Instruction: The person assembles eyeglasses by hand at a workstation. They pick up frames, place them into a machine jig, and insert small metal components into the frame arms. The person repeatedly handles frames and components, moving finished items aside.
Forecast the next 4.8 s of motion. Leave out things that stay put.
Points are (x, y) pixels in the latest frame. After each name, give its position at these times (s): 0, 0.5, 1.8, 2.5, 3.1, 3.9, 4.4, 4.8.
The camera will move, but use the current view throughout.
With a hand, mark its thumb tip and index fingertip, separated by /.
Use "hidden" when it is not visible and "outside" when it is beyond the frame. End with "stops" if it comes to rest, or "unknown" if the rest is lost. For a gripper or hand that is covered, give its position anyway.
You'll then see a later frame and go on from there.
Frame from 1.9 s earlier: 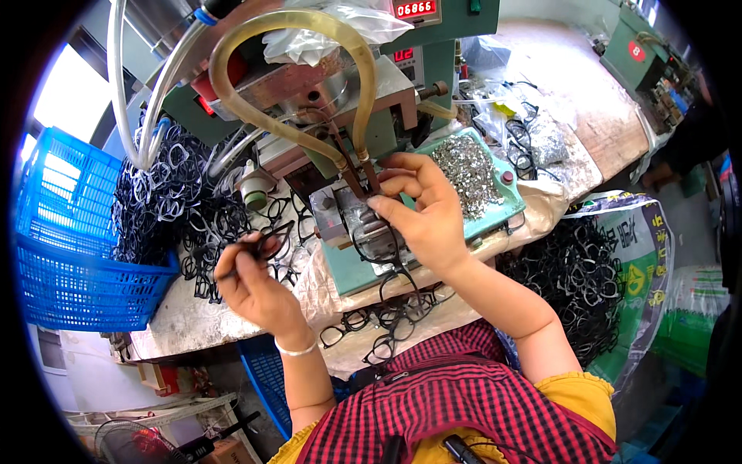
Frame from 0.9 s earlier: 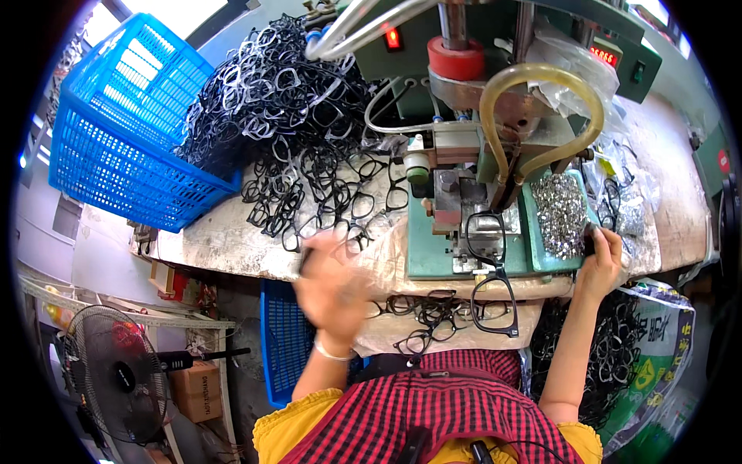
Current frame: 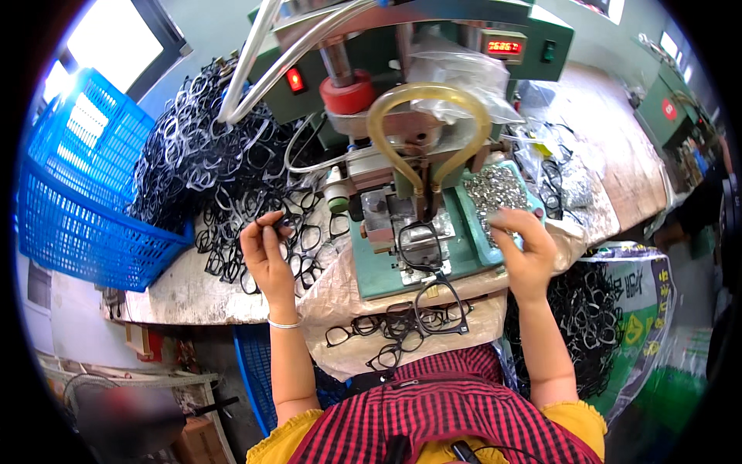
black eyeglass frame: (271, 235) (293, 239) (325, 243) (437, 277) (436, 277) (432, 277) (432, 277) hidden
black eyeglass frame: hidden hidden hidden hidden hidden (239, 251) (262, 230) (302, 211)
left hand: (270, 229)/(273, 221) (271, 221)/(277, 222) (303, 249)/(309, 243) (435, 296)/(433, 280) (412, 296)/(415, 279) (259, 244)/(251, 241) (273, 225)/(274, 221) (304, 218)/(302, 199)
right hand: (496, 232)/(496, 222) (430, 212)/(439, 182) (422, 218)/(439, 187) (465, 214)/(461, 178) (506, 199)/(506, 190) (512, 198)/(513, 189) (486, 211)/(486, 199) (429, 216)/(447, 176)

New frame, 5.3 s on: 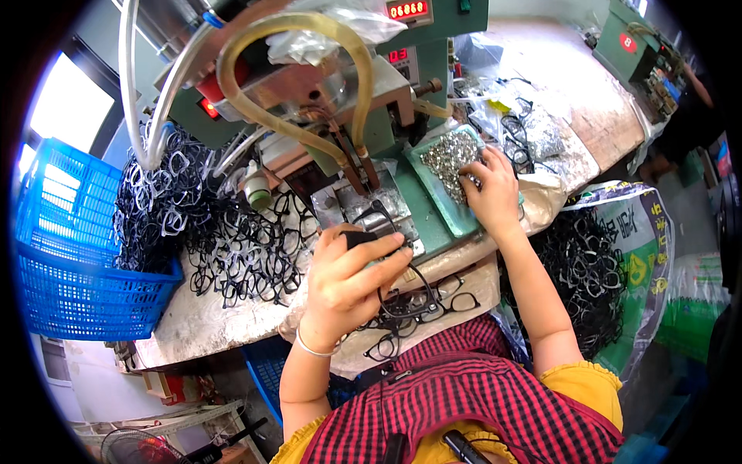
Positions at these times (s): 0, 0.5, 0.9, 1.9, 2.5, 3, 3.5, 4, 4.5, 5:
clear eyeglass frame: hidden hidden (196, 291) (205, 242) (398, 265) (391, 257) stops
clear eyeglass frame: hidden hidden hidden hidden hidden hidden hidden hidden (271, 220) (219, 250)
left hand: (397, 268)/(405, 254) (340, 286)/(341, 269) (197, 298)/(196, 296) (211, 253)/(212, 245) (398, 268)/(404, 258) (372, 281)/(370, 266) (226, 254)/(220, 235) (243, 239)/(243, 224) (276, 229)/(268, 213) (234, 247)/(248, 244)
right hand: (464, 178)/(466, 168) (444, 164)/(442, 159) (474, 159)/(473, 152) (387, 194)/(395, 154) (460, 180)/(462, 167) (458, 162)/(455, 154) (449, 162)/(448, 153) (466, 198)/(464, 189) (380, 197)/(389, 152) (485, 206)/(491, 188)

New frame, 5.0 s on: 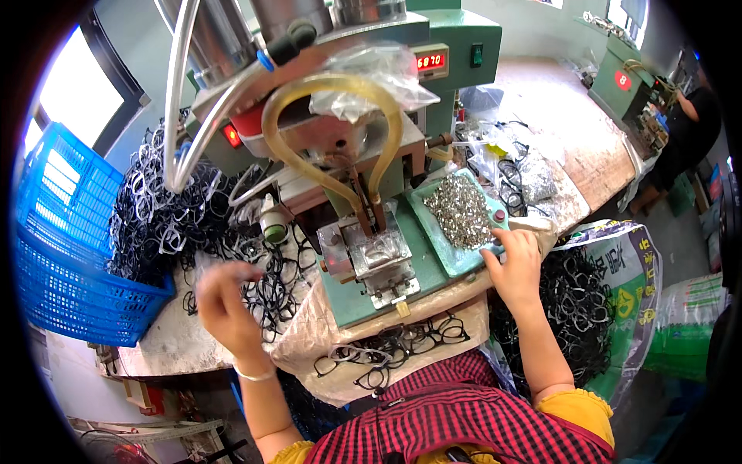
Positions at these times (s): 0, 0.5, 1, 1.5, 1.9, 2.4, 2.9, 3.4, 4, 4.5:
clear eyeglass frame: (223, 276) (390, 300) (392, 301) (392, 301) (392, 301) (392, 301) hidden hidden hidden hidden
black eyeglass frame: hidden hidden hidden (201, 269) (229, 261) (257, 256) (393, 299) stops
black eyeglass frame: hidden hidden hidden hidden hidden hidden hidden hidden (259, 299) (258, 273)
left hand: (238, 274)/(251, 273) (391, 313)/(398, 303) (209, 310)/(204, 307) (212, 281)/(210, 266) (225, 257)/(227, 249) (251, 266)/(251, 249) (399, 305)/(403, 297) (374, 346)/(368, 336) (275, 306)/(268, 300) (260, 276)/(264, 275)
right hand: (478, 248)/(485, 231) (456, 221)/(459, 217) (477, 218)/(476, 212) (493, 233)/(494, 226) (420, 233)/(419, 210) (380, 241)/(389, 196) (460, 220)/(463, 211) (462, 201)/(464, 194) (476, 221)/(475, 214) (418, 227)/(416, 220)

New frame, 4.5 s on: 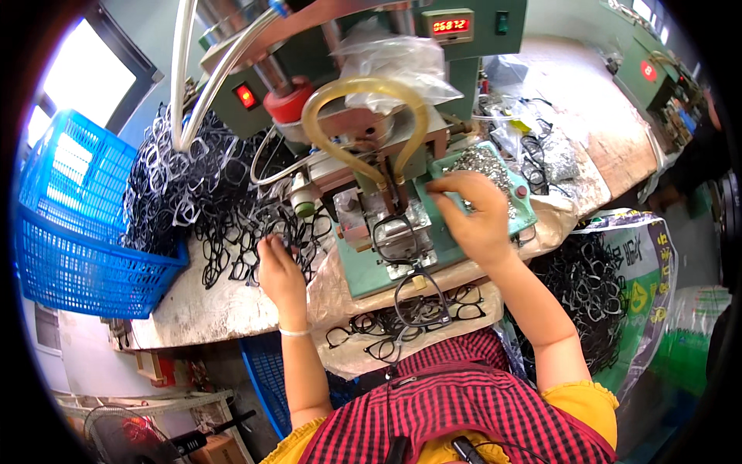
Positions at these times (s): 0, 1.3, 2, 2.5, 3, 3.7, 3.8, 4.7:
black eyeglass frame: (276, 238) (412, 270) (412, 269) (412, 269) hidden hidden hidden hidden
black eyeglass frame: hidden hidden (264, 240) (262, 222) (255, 305) (408, 268) (408, 269) (414, 273)
left hand: (278, 241)/(282, 241) (411, 281)/(418, 269) (285, 251)/(278, 245) (272, 224)/(266, 211) (249, 290)/(286, 292) (407, 248)/(429, 263) (401, 256)/(423, 270) (263, 219)/(257, 217)
right hand: (443, 197)/(441, 190) (455, 177)/(455, 172) (475, 182)/(474, 173) (453, 199)/(447, 188) (406, 210)/(418, 165) (453, 178)/(457, 169) (456, 180)/(460, 171) (514, 201)/(512, 192)

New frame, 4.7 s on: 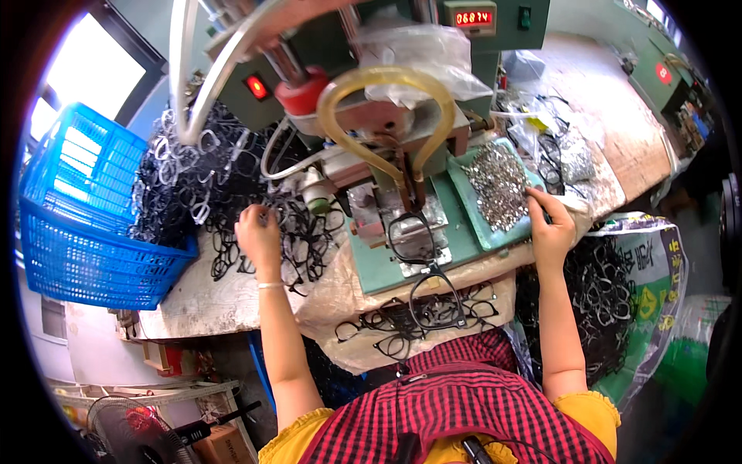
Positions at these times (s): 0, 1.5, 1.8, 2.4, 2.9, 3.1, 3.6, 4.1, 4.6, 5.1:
clear eyeglass frame: (262, 216) (426, 264) (429, 272) (425, 271) (425, 271) (425, 271) (425, 271) hidden hidden hidden
black eyeglass frame: hidden hidden hidden (264, 209) (269, 215) (290, 240) (297, 234) (422, 270) stops
left hand: (273, 212)/(266, 210) (471, 308)/(438, 302) (446, 330)/(420, 309) (280, 215)/(278, 210) (276, 209)/(278, 216) (286, 231)/(292, 232) (300, 237)/(310, 220) (427, 277)/(433, 269) (233, 296)/(227, 288) (265, 235)/(258, 236)
right hand: (529, 200)/(528, 191) (491, 197)/(493, 191) (498, 173)/(496, 165) (492, 176)/(491, 167) (471, 199)/(467, 187) (432, 199)/(435, 175) (427, 213)/(432, 175) (483, 198)/(483, 187) (507, 181)/(507, 173) (537, 212)/(537, 204)

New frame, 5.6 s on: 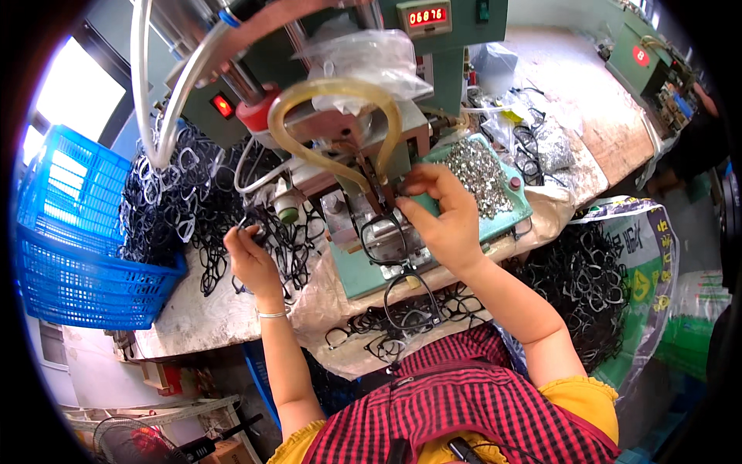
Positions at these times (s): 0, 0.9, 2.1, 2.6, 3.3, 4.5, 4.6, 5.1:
black eyeglass frame: (247, 226) (398, 269) (398, 272) (398, 272) hidden hidden hidden hidden
black eyeglass frame: hidden hidden (254, 231) (276, 246) (396, 274) stops
black eyeglass frame: hidden hidden hidden hidden hidden (208, 267) (214, 269) (241, 271)
left hand: (244, 227)/(244, 224) (401, 284)/(403, 275) (261, 235)/(265, 237) (268, 252)/(275, 240) (407, 280)/(408, 269) (212, 278)/(211, 277) (220, 279)/(217, 279) (235, 262)/(249, 258)
right hand: (403, 201)/(407, 174) (473, 188)/(474, 181) (482, 213)/(482, 203) (397, 202)/(407, 162) (478, 192)/(480, 184) (494, 205)/(495, 196) (452, 202)/(451, 192) (392, 203)/(403, 165)

